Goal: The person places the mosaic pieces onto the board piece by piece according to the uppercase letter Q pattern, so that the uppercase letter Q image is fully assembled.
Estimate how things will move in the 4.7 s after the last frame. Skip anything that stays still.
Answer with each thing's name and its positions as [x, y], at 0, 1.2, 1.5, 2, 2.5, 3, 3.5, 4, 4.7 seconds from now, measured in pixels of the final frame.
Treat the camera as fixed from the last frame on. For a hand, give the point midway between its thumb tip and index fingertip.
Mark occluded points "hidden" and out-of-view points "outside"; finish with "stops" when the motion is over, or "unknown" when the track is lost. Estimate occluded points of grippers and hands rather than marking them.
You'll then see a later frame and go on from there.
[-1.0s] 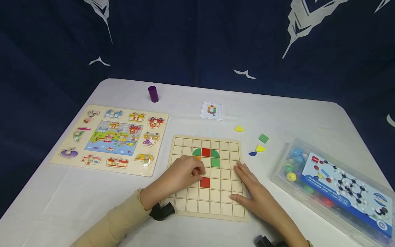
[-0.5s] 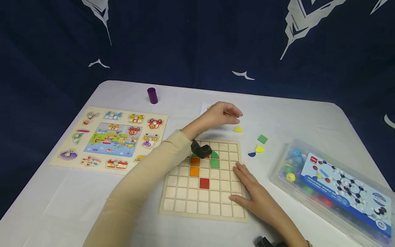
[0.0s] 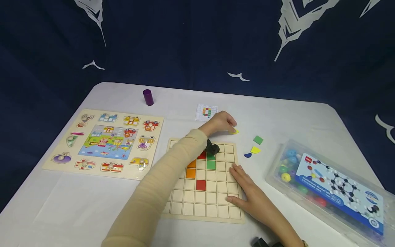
yellow quarter-circle mosaic piece: [236, 132] [237, 124] [226, 127] [192, 179] [191, 183] stops
left hand: [240, 129] [241, 124] [232, 126] [198, 175] [195, 181] [194, 182] [194, 181] [231, 140] [265, 134]

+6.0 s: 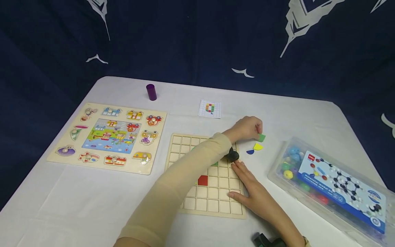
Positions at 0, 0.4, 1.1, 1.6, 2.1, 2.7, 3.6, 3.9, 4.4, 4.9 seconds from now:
green square mosaic piece: [260, 138] [252, 135] [212, 167] [213, 170] stops
left hand: [264, 135] [256, 132] [216, 165] [216, 168] [216, 169] [217, 165] [262, 138] [265, 144] [262, 147] [264, 140]

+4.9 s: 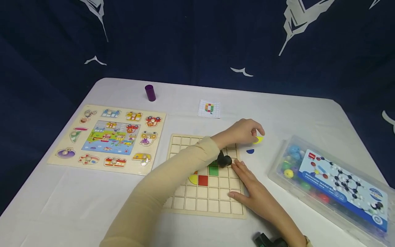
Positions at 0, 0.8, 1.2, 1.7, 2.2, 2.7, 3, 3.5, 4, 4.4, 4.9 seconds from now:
yellow quarter-circle mosaic piece: [259, 139] [219, 173] [214, 180] stops
left hand: [263, 139] [223, 172] [220, 177] [220, 177] [217, 181] [222, 184] [220, 179] [247, 142] [257, 150] stops

